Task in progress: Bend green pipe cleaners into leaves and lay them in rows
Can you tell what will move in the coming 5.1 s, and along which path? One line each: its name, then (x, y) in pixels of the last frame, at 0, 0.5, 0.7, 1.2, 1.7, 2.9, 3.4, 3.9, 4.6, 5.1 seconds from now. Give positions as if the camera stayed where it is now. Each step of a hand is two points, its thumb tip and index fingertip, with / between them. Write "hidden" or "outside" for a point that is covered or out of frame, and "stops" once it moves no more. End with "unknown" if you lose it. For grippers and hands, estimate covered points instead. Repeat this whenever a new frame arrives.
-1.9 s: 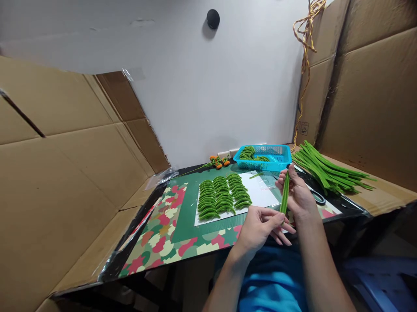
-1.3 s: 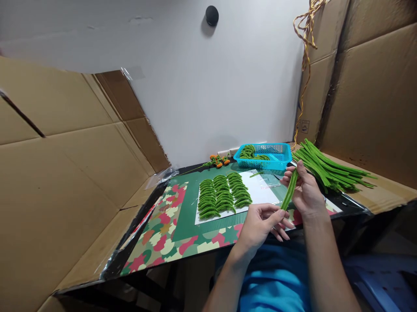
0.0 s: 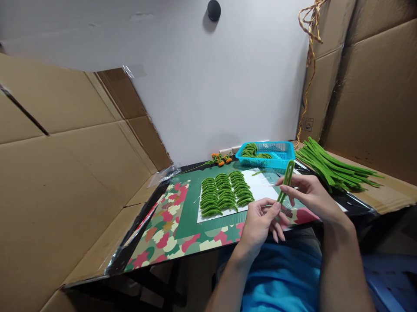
green pipe cleaner: (287, 180) (287, 182) (286, 183) (290, 185) (292, 187) (293, 187) (292, 186) (246, 185) (261, 181) (266, 186)
left hand: (283, 201)/(284, 211) (286, 203)/(284, 215) (286, 203)/(286, 215) (286, 204)/(286, 214) (285, 203)/(285, 213) (284, 203)/(284, 212) (281, 202)/(282, 210) (252, 189)/(252, 187) (263, 195)/(265, 203) (266, 198)/(267, 203)
right hand: (280, 189)/(277, 185) (279, 188)/(280, 187) (280, 182)/(283, 183) (287, 175)/(291, 181) (297, 170)/(298, 169) (298, 171)/(298, 169) (296, 171)/(297, 170) (261, 188)/(264, 186) (257, 185)/(252, 186) (261, 181)/(268, 186)

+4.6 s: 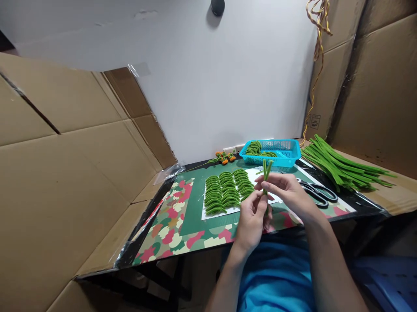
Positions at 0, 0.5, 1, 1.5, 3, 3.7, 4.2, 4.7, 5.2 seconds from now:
green pipe cleaner: (266, 179) (270, 184) (273, 185) (272, 187) (265, 192) (262, 192) (262, 191) (259, 188) (260, 185)
left hand: (267, 193)/(270, 201) (271, 196)/(272, 201) (270, 196)/(271, 204) (264, 192)/(264, 195) (259, 192)/(260, 199) (263, 190)/(262, 197) (265, 191)/(263, 196) (261, 185)/(257, 194) (263, 183)/(258, 189)
right hand: (261, 183)/(256, 184) (266, 179)/(273, 184) (268, 174)/(277, 182) (270, 172)/(270, 183) (265, 197)/(264, 193) (266, 189)/(269, 197) (265, 197)/(263, 204) (266, 188)/(262, 187) (266, 186)/(257, 187)

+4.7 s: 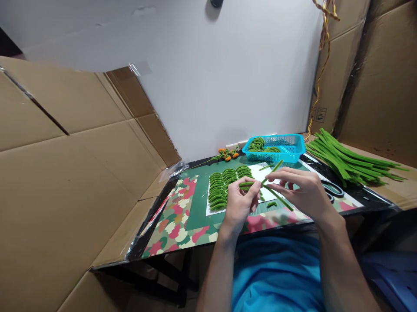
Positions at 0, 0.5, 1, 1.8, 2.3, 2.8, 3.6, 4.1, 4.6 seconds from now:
green pipe cleaner: (262, 184) (262, 180) (271, 183) (257, 176) (259, 177) (257, 176) (261, 180) (263, 177) (263, 175)
left hand: (264, 180)/(259, 189) (266, 179)/(261, 185) (269, 188)/(272, 190) (261, 175)/(256, 180) (263, 184)/(262, 186) (260, 179)/(257, 182) (263, 183)/(260, 186) (263, 182)/(263, 184) (262, 178)/(259, 182)
right hand: (269, 184)/(265, 183) (268, 181)/(260, 182) (269, 182)/(271, 191) (265, 178)/(256, 177) (262, 178)/(258, 184) (260, 178)/(263, 190) (259, 175)/(269, 194) (261, 177)/(265, 189) (261, 173)/(265, 186)

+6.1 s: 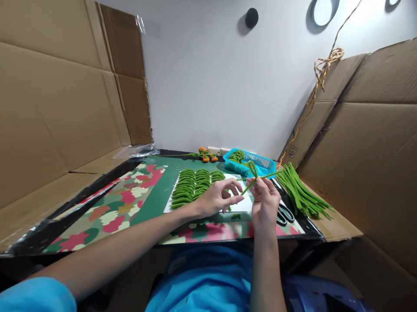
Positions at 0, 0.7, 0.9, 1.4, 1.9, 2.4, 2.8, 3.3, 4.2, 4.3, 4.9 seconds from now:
green pipe cleaner: (254, 178) (253, 176) (249, 176) (237, 179) (234, 178) (237, 177) (237, 181) (233, 187) (232, 193) (234, 193) (238, 182)
left hand: (245, 199)/(241, 194) (244, 194)/(237, 191) (238, 180)/(230, 181) (234, 173)/(231, 173) (239, 182)/(238, 185) (241, 184)/(240, 187) (245, 194)/(242, 198) (241, 197)/(237, 205) (242, 203)/(234, 205) (244, 200)/(238, 199) (240, 180)/(231, 192)
right hand: (258, 178)/(260, 179) (256, 177)/(260, 178) (250, 180)/(253, 182) (237, 182)/(239, 188) (232, 183)/(231, 189) (240, 181)/(237, 181) (242, 182)/(239, 181) (235, 189)/(235, 190) (235, 186)/(236, 189) (240, 182)/(239, 188) (250, 183)/(248, 178)

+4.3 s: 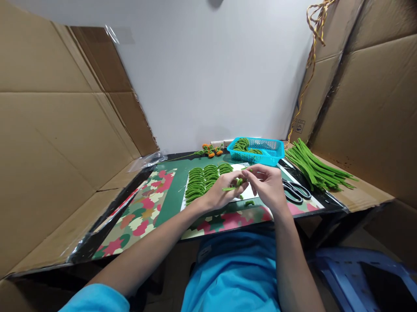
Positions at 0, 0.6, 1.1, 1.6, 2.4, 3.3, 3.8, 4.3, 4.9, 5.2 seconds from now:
green pipe cleaner: (238, 182) (240, 170) (245, 176) (246, 180) (245, 178) (240, 173) (238, 175) stops
left hand: (250, 186)/(245, 186) (242, 168)/(237, 181) (246, 176)/(241, 188) (249, 182)/(250, 197) (249, 179)/(251, 180) (246, 176)/(245, 178) (244, 174)/(244, 175) (242, 172)/(241, 180) (241, 171)/(238, 179) (242, 170)/(238, 173)
right hand: (242, 171)/(243, 176) (252, 169)/(250, 164) (254, 176)/(254, 174) (254, 179)/(250, 174) (250, 187)/(250, 174) (246, 172)/(251, 167) (246, 169)/(251, 162) (242, 172)/(242, 170) (240, 173)/(243, 162) (240, 173)/(243, 168)

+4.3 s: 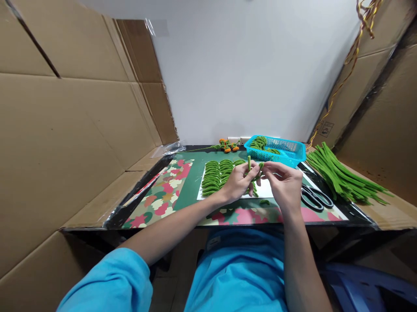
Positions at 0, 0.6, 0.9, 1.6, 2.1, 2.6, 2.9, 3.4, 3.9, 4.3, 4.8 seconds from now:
left hand: (262, 166)/(259, 175) (261, 165)/(256, 173) (262, 165)/(256, 168) (266, 171)/(260, 172) (268, 174)/(262, 175) (265, 171)/(259, 173) (265, 169)/(258, 171) (269, 176)/(261, 178) (265, 170)/(262, 174) (269, 177)/(261, 180) (270, 180)/(264, 185)
right hand: (261, 167)/(261, 165) (260, 168)/(264, 157) (260, 168)/(262, 163) (262, 170)/(264, 171) (262, 172)/(263, 171) (261, 171)/(256, 166) (262, 171)/(256, 165) (264, 172)/(252, 162) (269, 170)/(264, 168) (270, 170)/(259, 161) (266, 172)/(260, 170)

